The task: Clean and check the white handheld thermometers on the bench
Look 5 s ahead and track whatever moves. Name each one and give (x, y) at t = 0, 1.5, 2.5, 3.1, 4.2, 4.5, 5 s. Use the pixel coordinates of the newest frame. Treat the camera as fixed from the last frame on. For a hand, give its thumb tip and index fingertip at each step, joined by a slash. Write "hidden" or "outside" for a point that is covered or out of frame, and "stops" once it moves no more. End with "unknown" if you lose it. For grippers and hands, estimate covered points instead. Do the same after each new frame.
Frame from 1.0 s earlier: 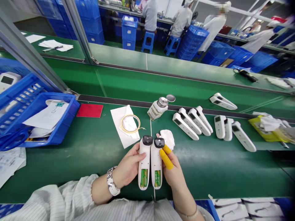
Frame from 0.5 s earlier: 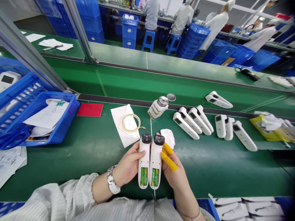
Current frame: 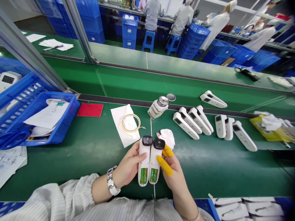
white handheld thermometer: (145, 161) (133, 169) (131, 174) (126, 164) (133, 168) (135, 165) (133, 163)
white handheld thermometer: (156, 161) (149, 164) (145, 178) (138, 162) (144, 164) (152, 158) (150, 156)
pair of white thermometers: (213, 99) (213, 99) (213, 99) (175, 94) (187, 136) stops
left hand: (148, 153)/(148, 141) (149, 158)/(147, 144) (144, 159)/(146, 145) (133, 148)/(137, 138) (139, 142)/(138, 137) (144, 145)/(140, 138) (141, 143)/(139, 136)
right hand: (158, 156)/(160, 140) (168, 142)/(166, 134) (165, 130)/(164, 127) (174, 98)/(178, 92) (159, 164)/(154, 152) (147, 168)/(146, 159) (159, 163)/(150, 161)

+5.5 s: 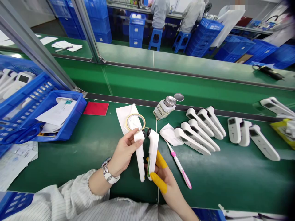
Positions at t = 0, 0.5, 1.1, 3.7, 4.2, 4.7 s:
white handheld thermometer: (140, 155) (142, 158) (153, 157) hidden hidden hidden
white handheld thermometer: (152, 154) (155, 156) (160, 155) hidden hidden hidden
white handheld thermometer: (276, 109) (276, 109) (276, 109) (276, 109) (232, 91) (204, 133)
white handheld thermometer: (281, 106) (281, 106) (281, 106) (281, 106) (263, 70) (212, 133)
left hand: (143, 139)/(139, 128) (146, 144)/(143, 131) (159, 206)/(177, 209) unknown
right hand: (154, 171)/(154, 151) (155, 174)/(152, 157) (157, 163)/(152, 165) (252, 119)/(257, 114) (225, 101)/(226, 100) (206, 144)/(191, 141)

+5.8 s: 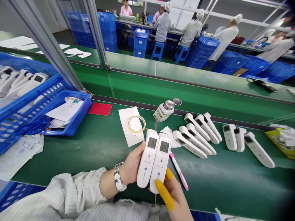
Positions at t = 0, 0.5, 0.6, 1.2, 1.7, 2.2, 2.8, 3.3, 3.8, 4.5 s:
white cleaning cloth: (171, 136) (171, 136) (171, 136) (171, 136) (171, 136) (171, 136) (171, 136) (171, 136) (172, 135) (160, 132)
white handheld thermometer: (147, 158) (147, 158) (146, 158) (147, 157) (147, 153) (148, 154) (149, 155) (150, 152) (142, 147) (147, 149)
white handheld thermometer: (160, 165) (160, 162) (159, 162) (159, 161) (156, 155) (156, 154) (157, 155) (156, 153) (149, 147) (151, 150)
left hand: (146, 140)/(161, 151) (145, 140)/(161, 147) (145, 140)/(162, 147) (143, 139)/(160, 145) (150, 143)/(154, 136) (153, 147)/(156, 140) (158, 152)/(159, 143) (162, 169)/(157, 150) (153, 164)/(152, 151) (155, 172)/(155, 145)
right hand: (157, 180)/(154, 165) (150, 189)/(152, 171) (150, 190)/(152, 167) (150, 184)/(151, 164) (149, 185)/(148, 168) (153, 181)/(157, 161) (154, 180)/(158, 158) (155, 180)/(150, 165) (171, 133)/(170, 133) (160, 138)/(158, 135)

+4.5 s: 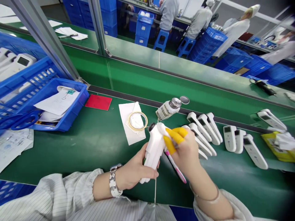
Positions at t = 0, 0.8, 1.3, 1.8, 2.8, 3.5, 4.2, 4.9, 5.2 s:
white cleaning cloth: (166, 133) (174, 135) (181, 133) (186, 130) (183, 137) (187, 142) stops
white handheld thermometer: (150, 150) (152, 148) (153, 150) (155, 150) (156, 157) (149, 150) (152, 153) (153, 156) (153, 157)
white handheld thermometer: (157, 154) (160, 154) (161, 155) (164, 155) (169, 166) (156, 175) (169, 159) (165, 158) (165, 158)
left hand: (159, 176)/(158, 146) (161, 178)/(160, 156) (160, 179)/(160, 154) (160, 182)/(163, 153) (166, 167)/(164, 149) (157, 157)/(155, 145) (153, 148)/(159, 142) (155, 152)/(160, 144) (152, 147)/(161, 143)
right hand: (165, 140)/(163, 136) (168, 146)/(166, 144) (181, 137)/(180, 134) (186, 136)/(184, 134) (176, 153)/(176, 141) (162, 176)/(161, 158) (177, 168)/(171, 153) (172, 163)/(168, 152) (172, 163)/(167, 152)

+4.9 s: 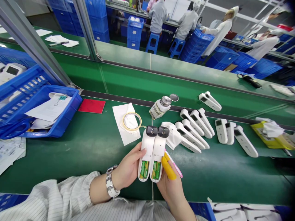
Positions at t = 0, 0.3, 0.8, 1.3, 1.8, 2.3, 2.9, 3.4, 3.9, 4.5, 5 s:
white cleaning cloth: (172, 135) (172, 135) (172, 135) (172, 135) (172, 135) (166, 131) (152, 140) (160, 133) (159, 146) (160, 143) (160, 146)
white handheld thermometer: (147, 153) (146, 154) (145, 151) (148, 152) (143, 159) (138, 159) (139, 160) (140, 159) (141, 161) stops
white handheld thermometer: (159, 155) (159, 154) (166, 151) (165, 155) (154, 162) (149, 159) (147, 164) (149, 161) (148, 164) stops
left hand: (147, 149)/(152, 141) (145, 145)/(154, 140) (142, 141)/(150, 135) (147, 146)/(151, 139) (155, 160)/(152, 143) (151, 153)/(150, 146) (153, 158)/(152, 146) (154, 158)/(151, 146) (154, 159)/(152, 149) stops
right hand: (164, 159)/(161, 149) (165, 158)/(160, 148) (168, 155)/(163, 152) (169, 157)/(163, 152) (152, 168)/(149, 171) (172, 136)/(169, 132) (159, 144)/(155, 139) (162, 143)/(161, 140) (161, 145)/(157, 143) (163, 144)/(160, 145) (162, 146)/(164, 151)

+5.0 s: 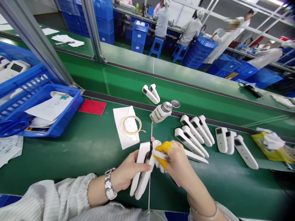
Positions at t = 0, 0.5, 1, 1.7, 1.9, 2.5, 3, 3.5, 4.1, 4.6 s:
white cleaning cloth: (159, 154) (160, 150) (169, 144) (102, 122) (107, 125) (151, 149) (175, 165) (178, 133) (170, 108) (171, 112)
white handheld thermometer: (139, 168) (139, 167) (138, 166) (111, 149) (112, 150) (130, 163) (145, 175) (141, 170) (140, 166) (139, 167)
white handheld thermometer: (146, 171) (146, 170) (147, 169) (123, 155) (124, 156) (139, 171) (154, 182) (151, 173) (150, 167) (150, 168)
pair of white thermometers: (151, 94) (151, 94) (151, 94) (125, 85) (124, 87) (238, 179) (233, 174) stops
left hand: (153, 167)/(152, 157) (152, 166)/(151, 156) (152, 164)/(152, 154) (121, 142)/(123, 137) (121, 143)/(123, 138) (142, 157)/(141, 148) (161, 171)/(158, 162) (153, 167)/(155, 159) (151, 163)/(153, 157) (151, 163)/(153, 157)
right hand: (161, 152)/(163, 158) (163, 149)/(163, 155) (170, 148)/(169, 145) (127, 90)/(130, 85) (125, 95)/(128, 94) (237, 198)/(242, 193) (181, 181)/(185, 164) (181, 132)/(178, 124) (167, 111)/(168, 105) (171, 107)/(168, 105)

